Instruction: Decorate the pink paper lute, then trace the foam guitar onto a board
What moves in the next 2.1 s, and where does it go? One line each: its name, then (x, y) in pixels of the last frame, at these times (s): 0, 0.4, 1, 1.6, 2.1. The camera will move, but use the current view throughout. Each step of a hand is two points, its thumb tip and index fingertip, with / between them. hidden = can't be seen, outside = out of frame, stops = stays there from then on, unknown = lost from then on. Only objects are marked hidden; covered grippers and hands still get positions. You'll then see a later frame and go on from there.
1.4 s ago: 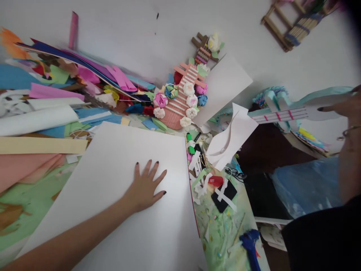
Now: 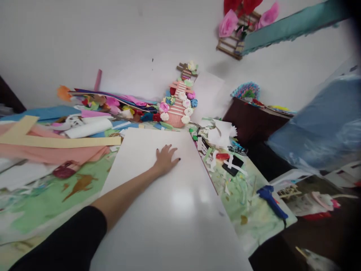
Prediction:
large white board: (166, 199) (166, 199) (166, 199) (166, 199) (162, 193)
blue and white foam guitar: hidden hidden (161, 179) (167, 194) (163, 198)
left hand: (177, 156)/(176, 148) (147, 144)/(151, 127) (132, 198)/(140, 174) (126, 225)/(131, 204) (96, 244)/(94, 238)

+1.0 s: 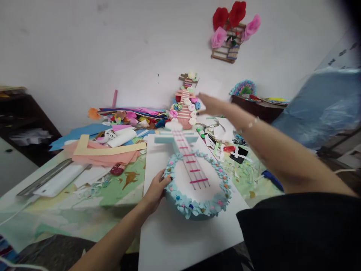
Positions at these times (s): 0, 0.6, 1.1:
large white board: (183, 196) (183, 196) (182, 188)
blue and white foam guitar: (189, 166) (192, 179) (189, 183)
left hand: (175, 176)/(173, 165) (171, 198)/(169, 187) (154, 210)/(149, 210)
right hand: (210, 94)/(204, 93) (209, 179)/(206, 166) (207, 181)/(205, 168)

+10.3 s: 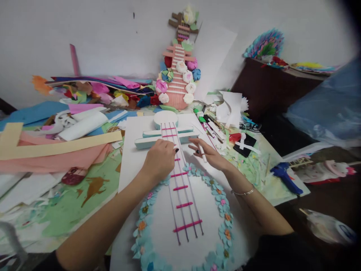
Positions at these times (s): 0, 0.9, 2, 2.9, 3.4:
white marker pen: (202, 153) (208, 140) (217, 125) (217, 155) (226, 178)
left hand: (175, 150)/(176, 153) (183, 156)/(185, 158) (183, 158)/(186, 152) (192, 197)/(197, 186) (134, 192)/(141, 179)
right hand: (195, 153)/(189, 142) (204, 139)/(202, 143) (214, 135)/(211, 131) (209, 152)/(202, 154) (216, 177)/(212, 167)

